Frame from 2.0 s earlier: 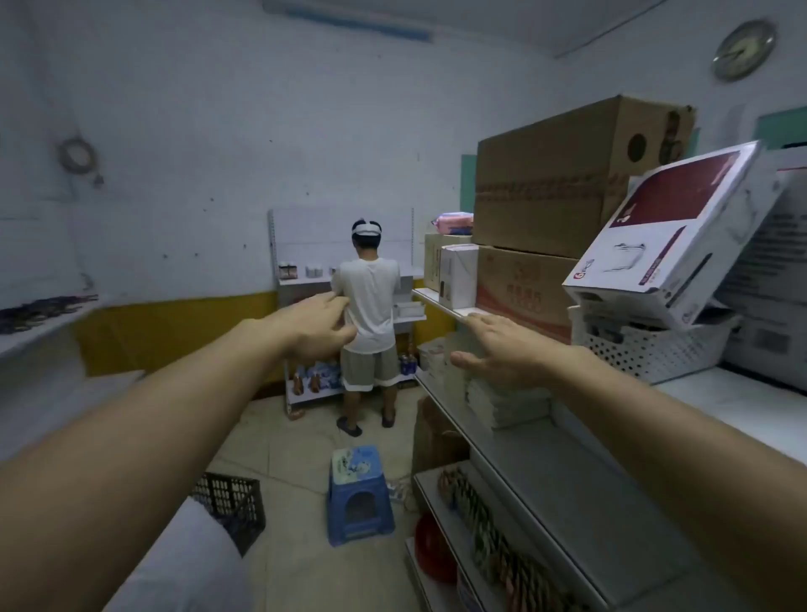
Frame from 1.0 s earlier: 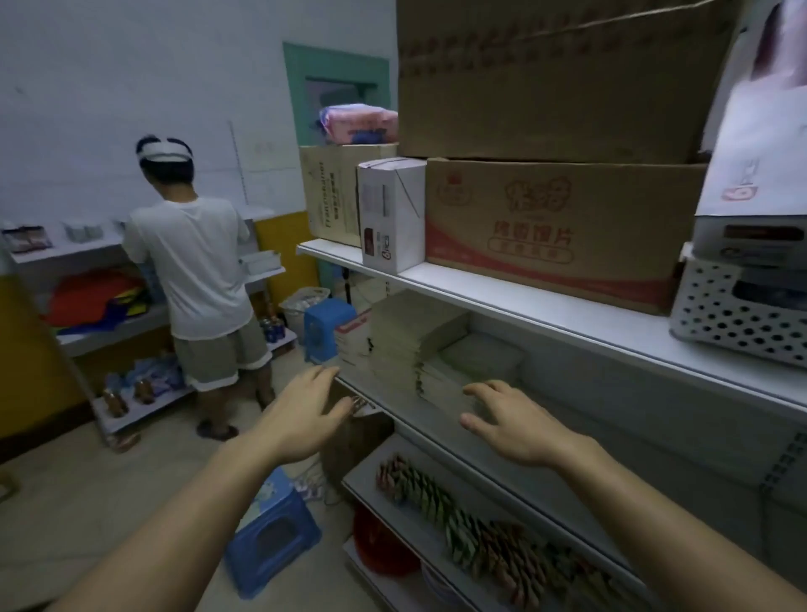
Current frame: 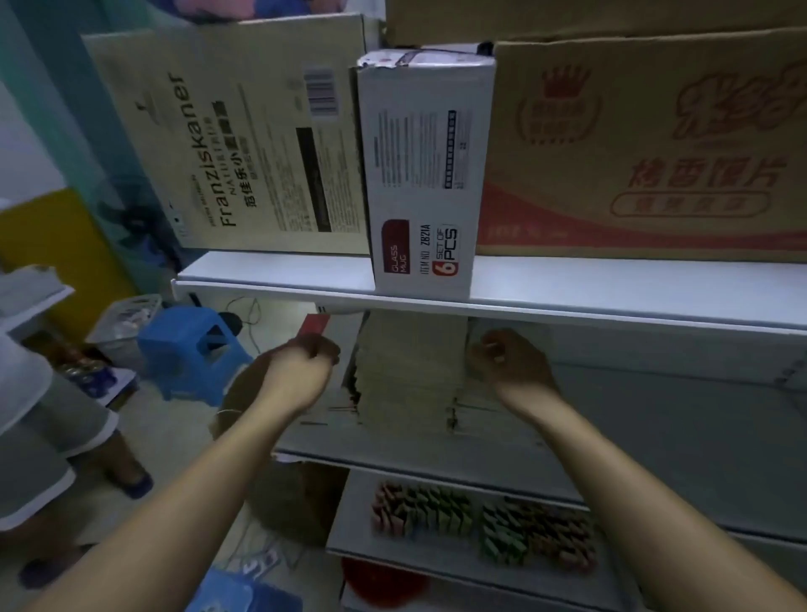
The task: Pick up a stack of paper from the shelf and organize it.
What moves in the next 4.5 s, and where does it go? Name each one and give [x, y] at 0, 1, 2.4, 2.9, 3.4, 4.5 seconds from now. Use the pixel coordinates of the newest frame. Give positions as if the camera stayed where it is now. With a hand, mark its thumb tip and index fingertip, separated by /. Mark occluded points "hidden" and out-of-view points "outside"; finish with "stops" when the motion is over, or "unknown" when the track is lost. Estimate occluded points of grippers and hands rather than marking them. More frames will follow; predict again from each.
stack of white notebooks: [410, 356] [414, 356] [461, 439] [663, 554] outside hidden
white notebook with pink marks: hidden hidden [473, 439] [694, 559] outside outside
left hand: [333, 343]/[343, 357] [385, 342]/[374, 342] [417, 432]/[438, 408] [637, 550]/[625, 501] outside unknown
right hand: [470, 346]/[476, 345] [443, 352]/[453, 363] [486, 430]/[487, 417] [730, 555]/[725, 517] outside unknown

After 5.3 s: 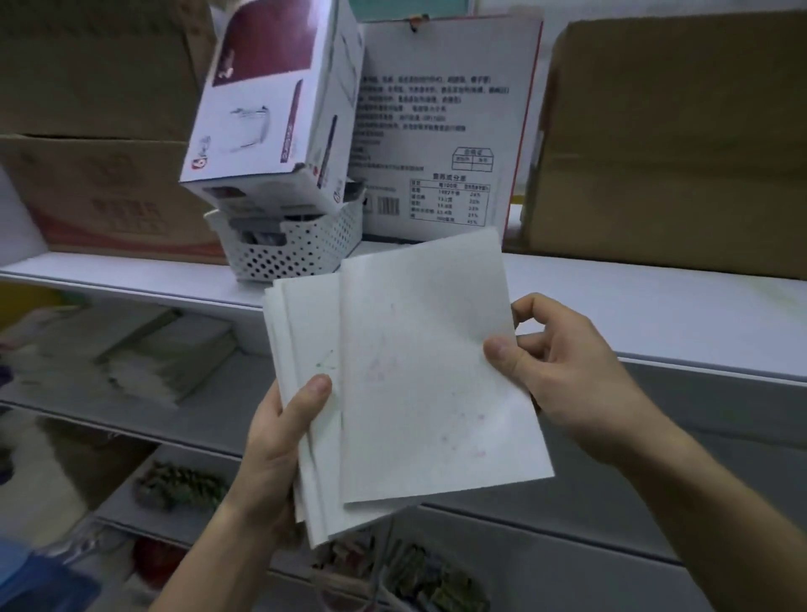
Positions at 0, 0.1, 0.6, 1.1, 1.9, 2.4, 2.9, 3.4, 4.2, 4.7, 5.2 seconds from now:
stack of white notebooks: [322, 404] [307, 397] [234, 414] [255, 394] [365, 330] [326, 385] [363, 364] [420, 362] [425, 376] [507, 365] [588, 379]
white notebook with pink marks: [435, 368] [426, 360] [421, 282] [425, 286] hidden hidden [474, 299] stops
white notebook with green marks: hidden hidden [251, 417] [281, 399] [413, 322] [446, 351] [554, 308] [539, 304] stops
white notebook with blue marks: hidden hidden hidden hidden hidden hidden [367, 367] [423, 365] [523, 335] [683, 296] [678, 314]
white notebook with pink marks: hidden hidden hidden hidden hidden hidden hidden hidden [429, 387] [509, 371] [591, 385]
left hand: [331, 381]/[343, 362] [309, 381]/[321, 360] [162, 406]/[197, 400] [178, 375]/[227, 372] [301, 303]/[322, 294] [320, 339]/[338, 329] [310, 348]/[352, 336] [368, 338]/[391, 325] [432, 331]/[431, 326] [471, 341]/[473, 324] [566, 339]/[523, 333]
right hand: [490, 332]/[498, 334] [477, 324]/[484, 324] [454, 267]/[462, 267] [463, 264]/[484, 256] [428, 309]/[444, 299] [511, 335]/[507, 345] [613, 290]/[626, 302] [592, 260]/[597, 264] [583, 321]/[602, 315] [724, 278]/[744, 275] [735, 301]/[753, 275]

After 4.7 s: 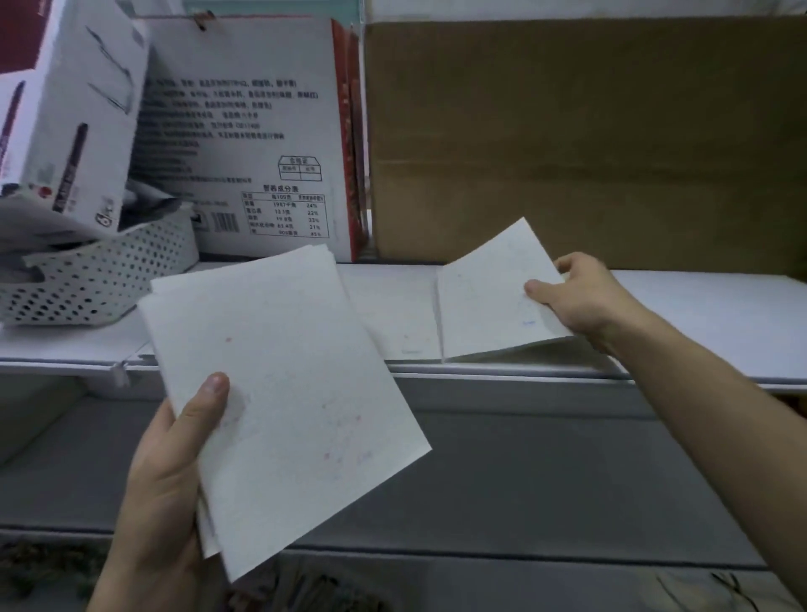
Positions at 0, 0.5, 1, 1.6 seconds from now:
stack of white notebooks: [277, 404] [353, 410] [401, 460] [265, 525]
white notebook with blue marks: [494, 300] [497, 318] [521, 318] [521, 318]
white notebook with pink marks: [280, 410] [356, 417] [408, 469] [405, 463]
left hand: [212, 386]/[244, 359] [277, 380]/[296, 365] [352, 450]/[344, 392] [278, 486]/[292, 421]
right hand: [525, 280]/[543, 275] [542, 301]/[557, 274] [454, 434]/[486, 398] [457, 375]/[459, 370]

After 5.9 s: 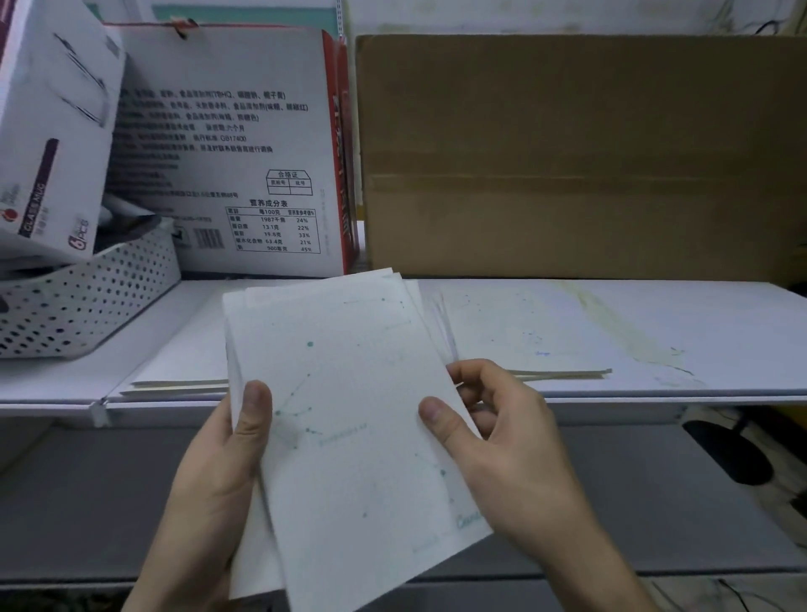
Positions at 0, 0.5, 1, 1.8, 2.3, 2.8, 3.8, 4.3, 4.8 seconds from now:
stack of white notebooks: [347, 435] [251, 436] [167, 436] [373, 385] [477, 378] [518, 395] [498, 441] [257, 456] outside
white notebook with green marks: [359, 442] [497, 276] [373, 327] [371, 340] [369, 349] stops
white notebook with yellow marks: hidden hidden [172, 443] [495, 389] [667, 320] [643, 332] stops
white notebook with pink marks: hidden hidden hidden hidden [462, 379] [492, 394] [598, 424] [374, 300] [238, 321]
right hand: [421, 400]/[431, 385] [543, 244]/[544, 244] [411, 300]/[432, 278] [539, 350]/[541, 338] [677, 294]/[677, 299] [651, 319]/[666, 310] [662, 377]/[670, 362] [418, 262]/[412, 260] [247, 308]/[286, 293]

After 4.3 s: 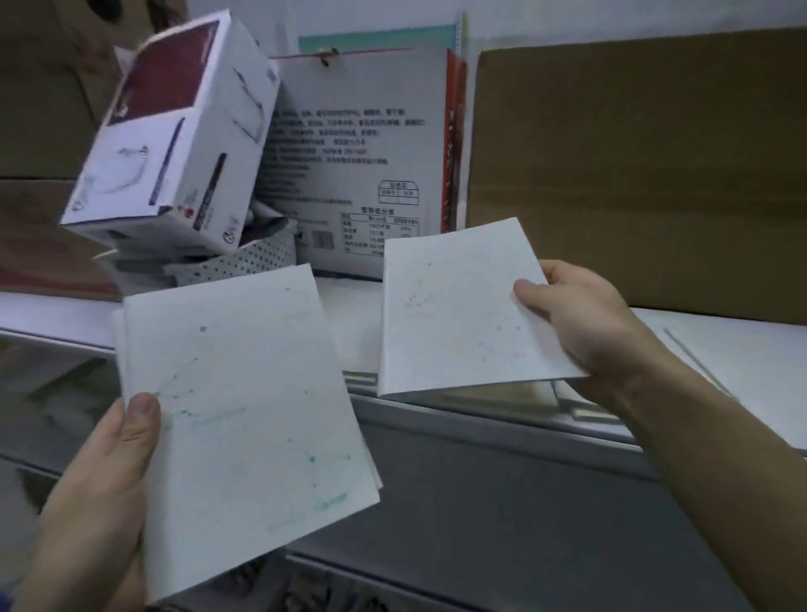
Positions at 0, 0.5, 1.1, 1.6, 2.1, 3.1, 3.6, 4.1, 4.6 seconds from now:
stack of white notebooks: [343, 445] [145, 412] [288, 400] [281, 388] [275, 377] hidden hidden hidden hidden
white notebook with pink marks: [467, 313] [337, 316] [323, 323] [309, 329] stops
white notebook with green marks: hidden [112, 408] [274, 394] [524, 334] [471, 326] hidden hidden hidden [663, 363]
white notebook with blue marks: hidden hidden hidden hidden [275, 378] [563, 387] [637, 339] [678, 374] [678, 374]
white notebook with yellow marks: hidden hidden hidden hidden hidden [431, 358] [449, 371] [555, 341] outside
right hand: [517, 279]/[511, 276] [347, 306]/[382, 296] [353, 376]/[368, 355] [582, 295]/[587, 290] [507, 299]/[504, 308] [632, 369]/[633, 359] [678, 312]/[676, 330] [753, 265]/[702, 300] outside

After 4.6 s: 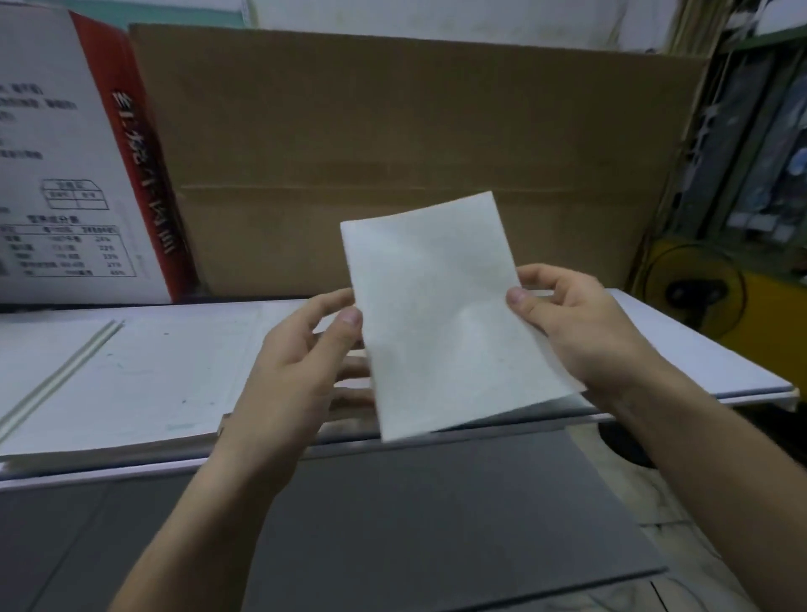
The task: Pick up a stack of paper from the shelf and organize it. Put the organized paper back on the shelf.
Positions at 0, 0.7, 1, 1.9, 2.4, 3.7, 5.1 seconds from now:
white notebook with yellow marks: [448, 318] [511, 293] [491, 323] hidden hidden hidden hidden
left hand: [348, 306]/[371, 292] [344, 330]/[347, 310] [359, 333]/[361, 311] [201, 363]/[206, 314] unknown
right hand: [508, 288]/[493, 284] [556, 289]/[546, 292] [536, 307]/[526, 312] [315, 347]/[316, 289] unknown

